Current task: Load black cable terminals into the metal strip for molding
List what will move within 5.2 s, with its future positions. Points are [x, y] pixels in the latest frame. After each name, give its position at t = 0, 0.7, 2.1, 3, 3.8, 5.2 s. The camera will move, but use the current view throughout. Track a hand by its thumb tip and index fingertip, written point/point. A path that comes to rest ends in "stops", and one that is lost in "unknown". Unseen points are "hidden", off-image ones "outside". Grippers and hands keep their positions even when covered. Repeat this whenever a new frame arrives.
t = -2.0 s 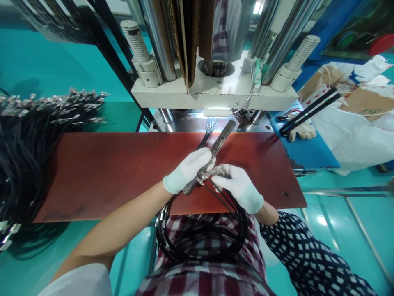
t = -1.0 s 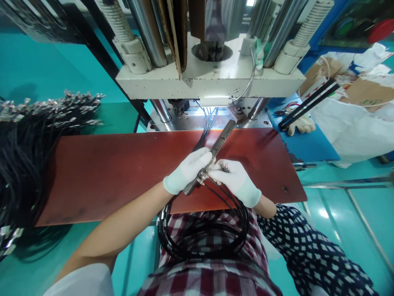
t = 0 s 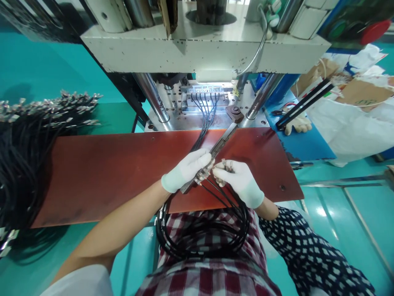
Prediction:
left hand: [211, 155]/[208, 167] [215, 160]/[206, 169] [215, 161]/[210, 172] [215, 162]/[211, 173] [213, 158]/[209, 167] [218, 168]/[209, 173]
right hand: [212, 169]/[214, 173] [218, 164]/[217, 170] [232, 167]/[226, 165] [225, 170]/[229, 178] [235, 157]/[229, 159] [224, 162]/[226, 173]

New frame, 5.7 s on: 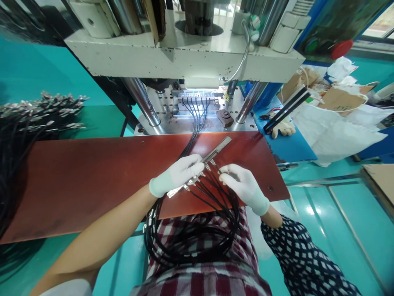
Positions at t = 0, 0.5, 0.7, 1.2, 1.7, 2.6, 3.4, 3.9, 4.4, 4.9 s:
coiled black cable bundle: [197, 257] [193, 258] [194, 258] [199, 257] [198, 258] [200, 259] [206, 257] [211, 255] [215, 255] [215, 255]
left hand: [206, 165]/[197, 173] [206, 167]/[198, 175] [206, 167]/[199, 176] [207, 170]/[200, 177] [208, 171]/[199, 178] [209, 173]/[198, 177] [209, 171]/[201, 177] stops
right hand: [221, 175]/[219, 174] [227, 175]/[225, 176] [226, 167]/[222, 174] [220, 165]/[225, 177] [220, 166]/[224, 177] [220, 165]/[224, 177] [224, 169]/[225, 171] [215, 173]/[217, 176] [209, 178]/[212, 182] [203, 184]/[207, 183]

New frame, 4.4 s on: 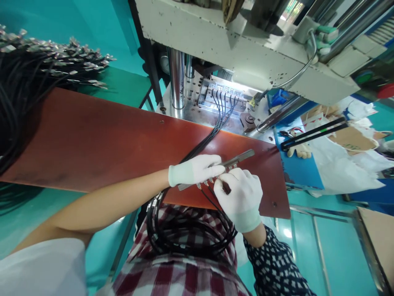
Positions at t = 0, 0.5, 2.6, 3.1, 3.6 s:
long metal terminal strip: [217, 169] [218, 169] [227, 159] stops
coiled black cable bundle: [196, 250] [196, 250] [226, 187] stops
black cable bundle with connectors: [198, 149] [198, 149] [191, 154] [194, 149] [184, 149]
left hand: [226, 168]/[215, 173] [225, 169]/[215, 173] [232, 106]/[230, 114] [235, 110]/[230, 117] [203, 148]/[197, 168]
right hand: [222, 178]/[223, 182] [216, 182]/[219, 182] [261, 108]/[258, 114] unknown

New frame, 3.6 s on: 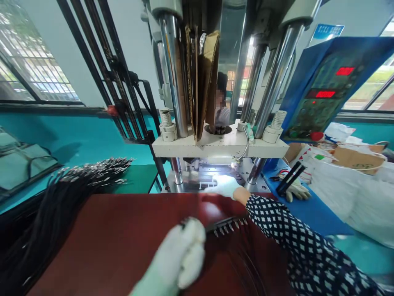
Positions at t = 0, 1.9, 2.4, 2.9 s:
black cable bundle with connectors: [183, 224] [122, 223] [122, 223] hidden
left hand: [194, 222]/[194, 243] [200, 196]/[198, 192] [199, 196]/[196, 193] unknown

